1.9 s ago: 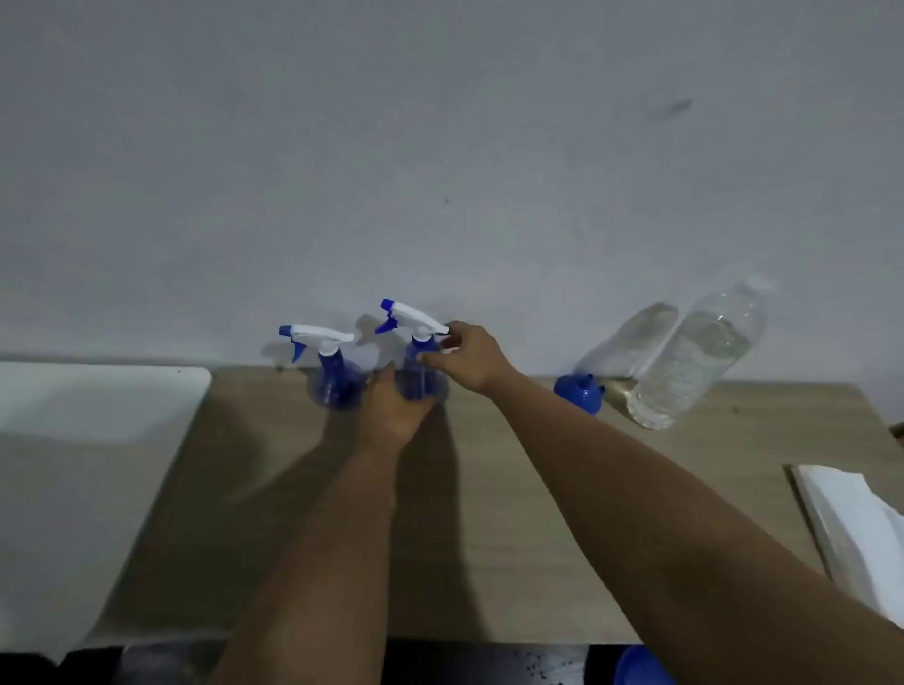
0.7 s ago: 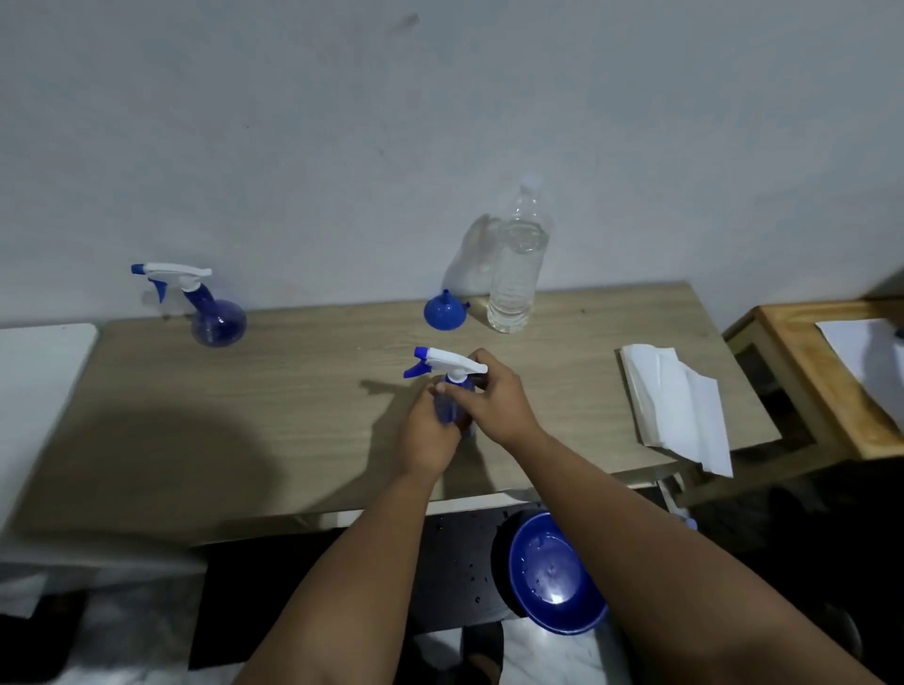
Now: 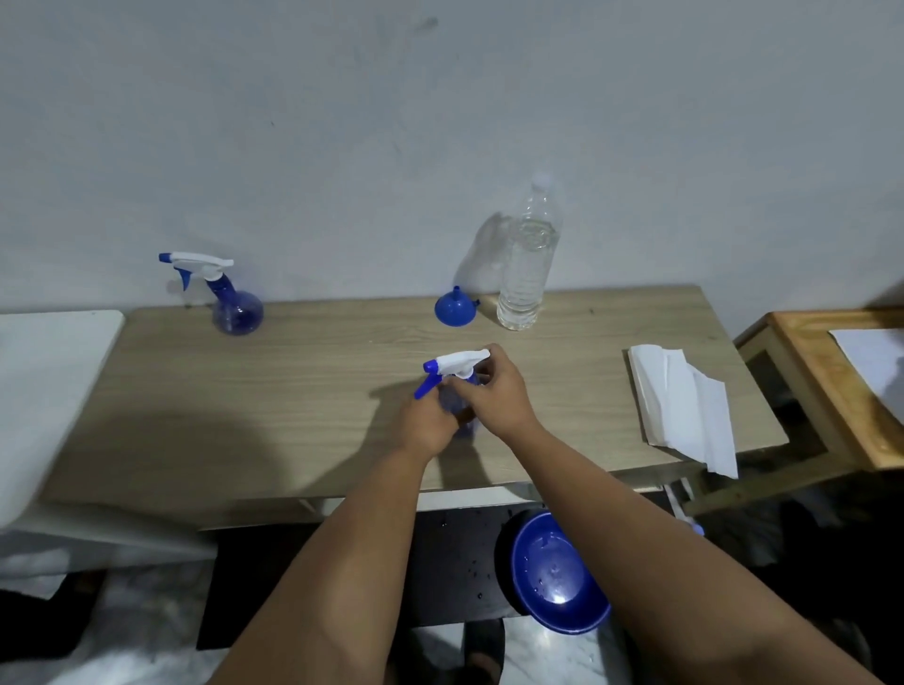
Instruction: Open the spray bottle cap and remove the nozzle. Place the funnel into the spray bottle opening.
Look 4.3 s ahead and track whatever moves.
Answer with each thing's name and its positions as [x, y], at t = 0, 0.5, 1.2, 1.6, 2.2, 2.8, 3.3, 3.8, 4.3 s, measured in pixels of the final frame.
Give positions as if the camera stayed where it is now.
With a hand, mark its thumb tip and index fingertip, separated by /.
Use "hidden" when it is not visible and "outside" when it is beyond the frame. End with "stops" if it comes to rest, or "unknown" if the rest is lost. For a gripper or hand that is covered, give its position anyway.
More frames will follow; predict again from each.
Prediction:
translucent blue spray bottle body: [458, 404] [453, 402] [452, 404] [449, 401] [451, 398] [451, 397] [449, 396] [444, 381] [443, 376]
white and blue spray nozzle with tube: [456, 366] [454, 364] [450, 364] [447, 364] [471, 312] [536, 376] [509, 419] stops
left hand: [451, 412]/[455, 399] [442, 412]/[447, 406] [463, 413]/[459, 395] [438, 406]/[448, 404] [466, 413]/[455, 394] [468, 414]/[453, 387] [466, 416]/[451, 385] [467, 409]/[447, 373] [461, 401]/[448, 370]
right hand: [449, 385]/[466, 371] [446, 384]/[462, 365] [449, 382]/[455, 366] [444, 384]/[449, 366] [466, 336]/[469, 325] [536, 400]/[541, 413] [511, 424]/[535, 410] [466, 327]/[475, 305] [450, 326]/[450, 300]

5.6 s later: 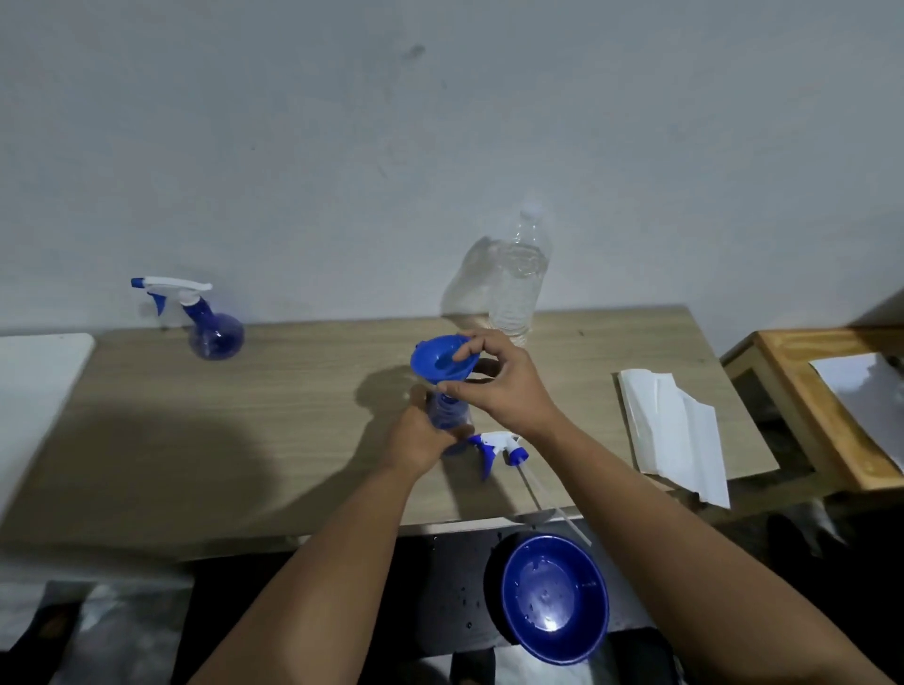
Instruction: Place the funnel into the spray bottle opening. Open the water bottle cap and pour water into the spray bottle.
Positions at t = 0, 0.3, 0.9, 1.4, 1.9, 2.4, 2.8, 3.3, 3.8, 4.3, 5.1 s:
clear plastic water bottle: [518, 281] [518, 281] [518, 281] [518, 281] [518, 281] [525, 297] [559, 353] [556, 360] [558, 363] [558, 362] [559, 351]
small white bottle cap: [531, 212] [531, 212] [531, 212] [531, 212] [531, 212] [551, 235] [599, 277] [597, 284] [604, 287] [609, 284] [598, 437]
left hand: [475, 432]/[444, 405] [477, 432]/[445, 404] [461, 419]/[448, 401] [436, 452]/[436, 415] [471, 253]/[443, 219] [567, 291]/[538, 248] [601, 345]/[581, 299] [599, 349]/[578, 307] [603, 353]/[577, 309] [604, 353]/[577, 312] [611, 354]/[571, 303]
right hand: [441, 391]/[457, 362] [452, 399]/[468, 377] [435, 406]/[461, 340] [462, 358]/[483, 320] [539, 207]/[556, 191] [537, 241]/[543, 236] [579, 286]/[590, 276] [578, 296]/[585, 283] [576, 295]/[599, 286] [588, 293]/[593, 284] [586, 442]/[585, 430]

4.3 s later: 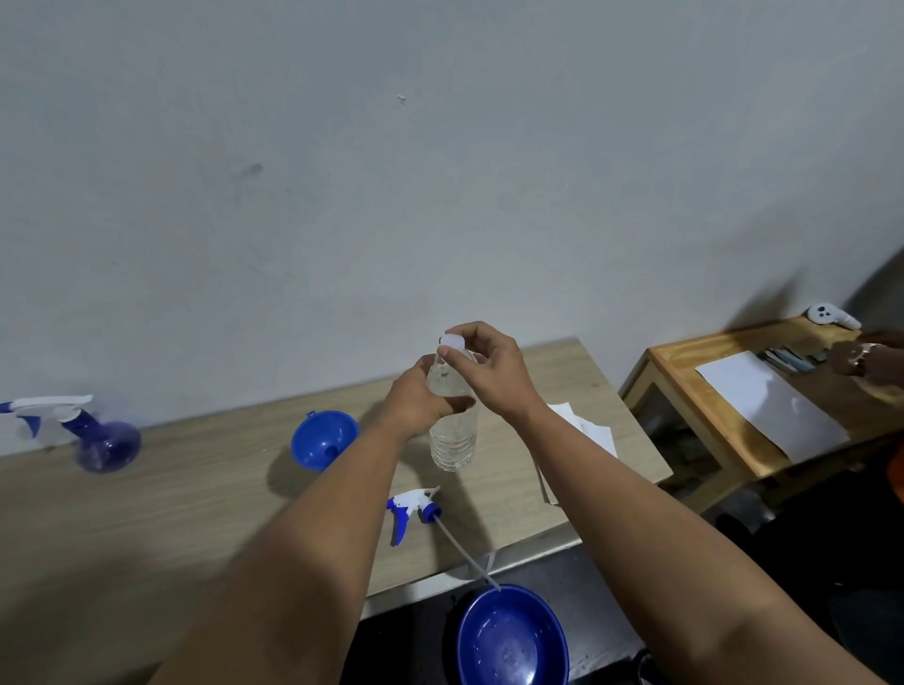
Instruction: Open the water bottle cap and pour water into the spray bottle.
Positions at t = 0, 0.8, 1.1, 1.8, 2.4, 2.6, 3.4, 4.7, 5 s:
clear plastic water bottle: [452, 412] [454, 401] [452, 406] [448, 404] [465, 401] [452, 419] [456, 498] [466, 499] [466, 497]
small white bottle cap: [452, 342] [497, 479] stops
left hand: [475, 400]/[451, 365] [481, 400]/[446, 357] [470, 403]/[423, 339] [327, 411]/[292, 392] [345, 451]/[299, 418] [358, 483]/[316, 425] [355, 471]/[317, 423] stops
right hand: [445, 350]/[451, 341] [492, 484]/[493, 472] [495, 450]/[512, 434] [423, 408]/[456, 378] [442, 399]/[468, 356] [428, 417]/[442, 365] [413, 496]/[404, 437] [402, 503]/[400, 446] [399, 502]/[399, 445]

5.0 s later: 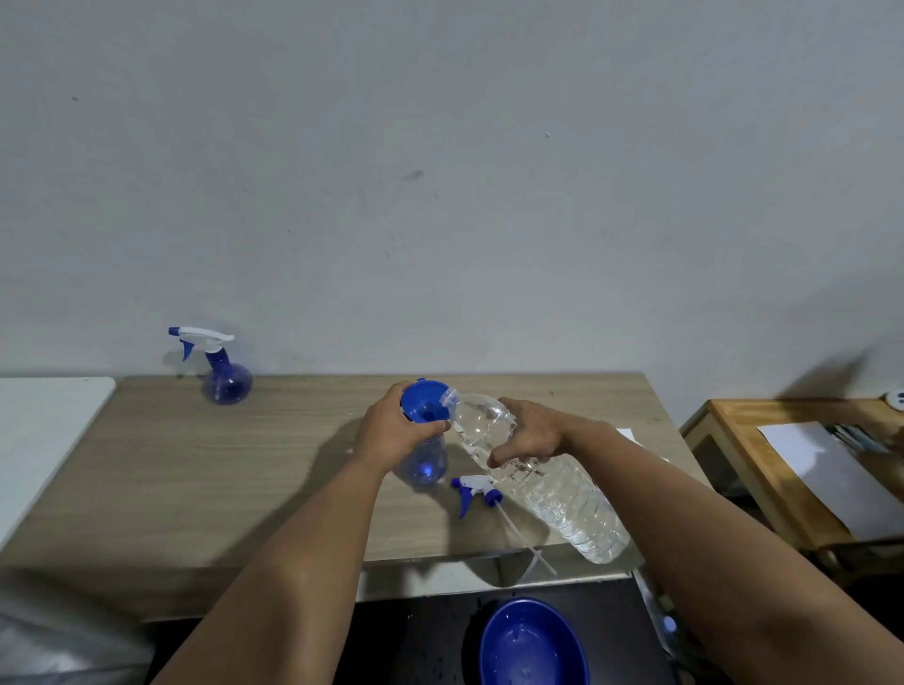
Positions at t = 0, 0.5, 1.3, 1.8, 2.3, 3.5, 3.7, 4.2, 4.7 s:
clear plastic water bottle: [541, 480] [543, 476] [544, 474] [544, 473] [546, 472] [535, 382] [530, 387] [531, 396] [531, 384]
left hand: [451, 428]/[421, 387] [452, 426]/[422, 387] [451, 426]/[421, 384] [448, 427]/[421, 386] [449, 428]/[422, 385] [449, 430]/[423, 390] [448, 431]/[421, 391] [451, 433]/[420, 389] [444, 443]/[395, 386]
right hand: [491, 465]/[488, 422] [491, 463]/[488, 418] [495, 461]/[491, 415] [497, 462]/[494, 413] [498, 460]/[495, 407] [515, 368]/[551, 341] [508, 380]/[545, 351] [503, 393]/[551, 365] [493, 460]/[522, 444]

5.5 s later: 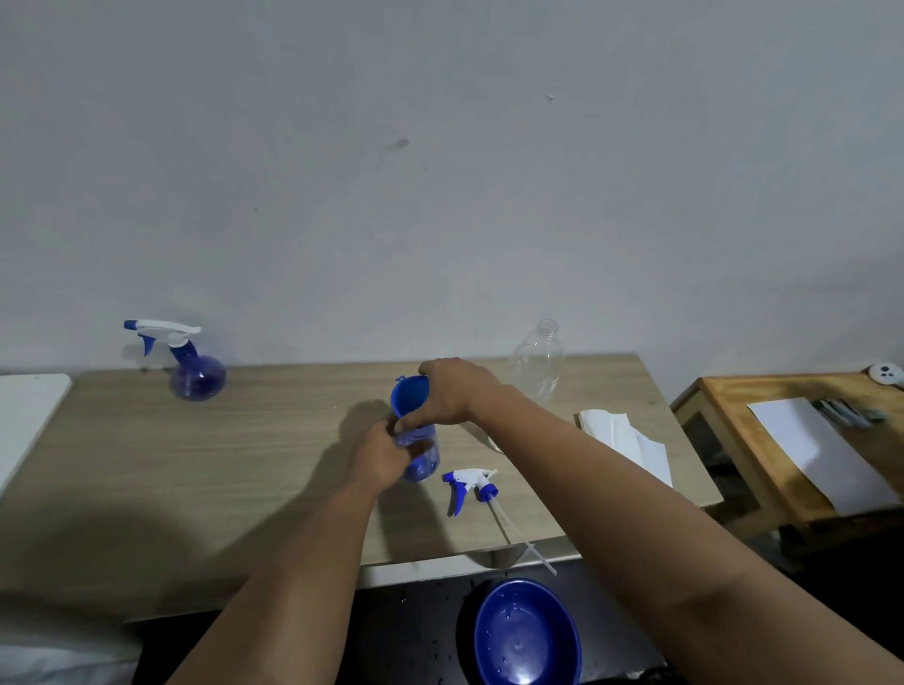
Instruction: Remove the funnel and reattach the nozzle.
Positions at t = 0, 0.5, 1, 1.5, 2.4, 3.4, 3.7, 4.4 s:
white and blue spray nozzle with tube: [469, 480] [469, 480] [469, 480] [469, 480] [466, 481] [420, 325] [405, 405] [404, 421]
small blue funnel: [410, 397] [411, 399] [450, 396] [444, 407] [457, 416] stops
left hand: [433, 442]/[415, 434] [432, 441]/[418, 423] [423, 449]/[420, 420] [419, 445]/[410, 421] [415, 458]/[414, 429] [420, 462]/[407, 435] [420, 462]/[406, 441] [409, 465]/[402, 438]
right hand: [397, 427]/[425, 383] [409, 434]/[420, 382] [441, 422]/[469, 393] [430, 425]/[456, 405] [479, 488]/[498, 482] [420, 342]/[421, 332] [410, 423]/[403, 410] [410, 442]/[404, 423]

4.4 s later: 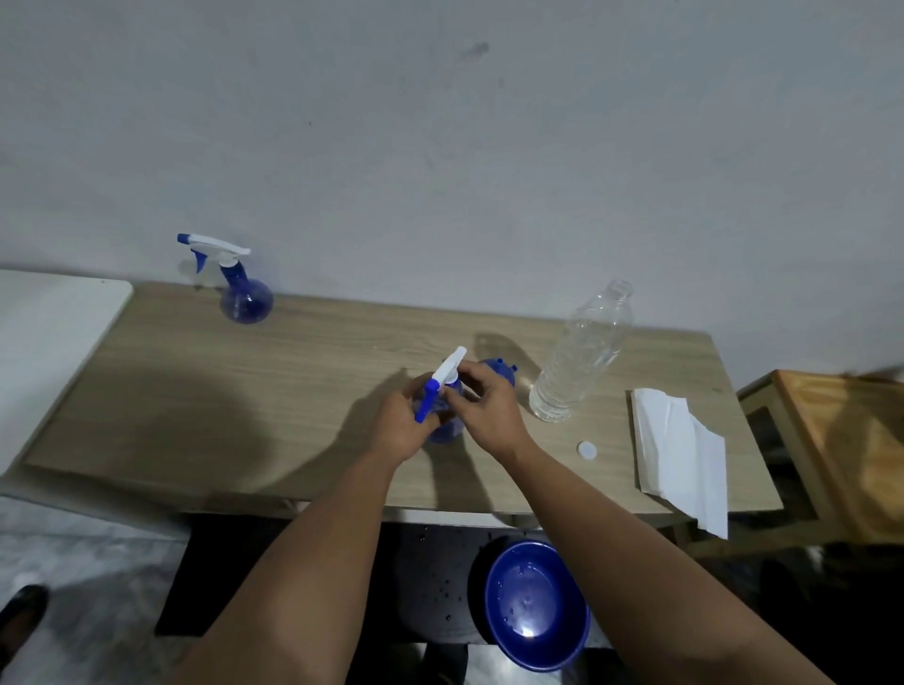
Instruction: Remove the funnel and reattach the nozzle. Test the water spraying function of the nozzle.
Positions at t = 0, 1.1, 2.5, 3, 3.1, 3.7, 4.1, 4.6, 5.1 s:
translucent blue spray bottle body: [445, 419] [449, 424] [453, 424] [460, 442] [458, 466] [374, 600] [338, 582] [299, 551] [296, 563]
white and blue spray nozzle with tube: [445, 373] [449, 376] [449, 378] [453, 384] [452, 381] [296, 495] [257, 474] [237, 456] [244, 483]
left hand: [445, 418]/[440, 390] [445, 422]/[443, 396] [450, 423]/[445, 409] [427, 458]/[393, 416] [386, 456]/[356, 426] [264, 515]/[216, 476] [217, 492]/[183, 449] [194, 467]/[159, 429] [186, 466]/[155, 429]
right hand: [449, 395]/[444, 375] [448, 396]/[460, 375] [449, 396]/[452, 389] [443, 409]/[474, 401] [443, 412]/[471, 408] [279, 516]/[308, 516] [248, 489]/[284, 499] [234, 485]/[242, 479] [255, 498]/[247, 494]

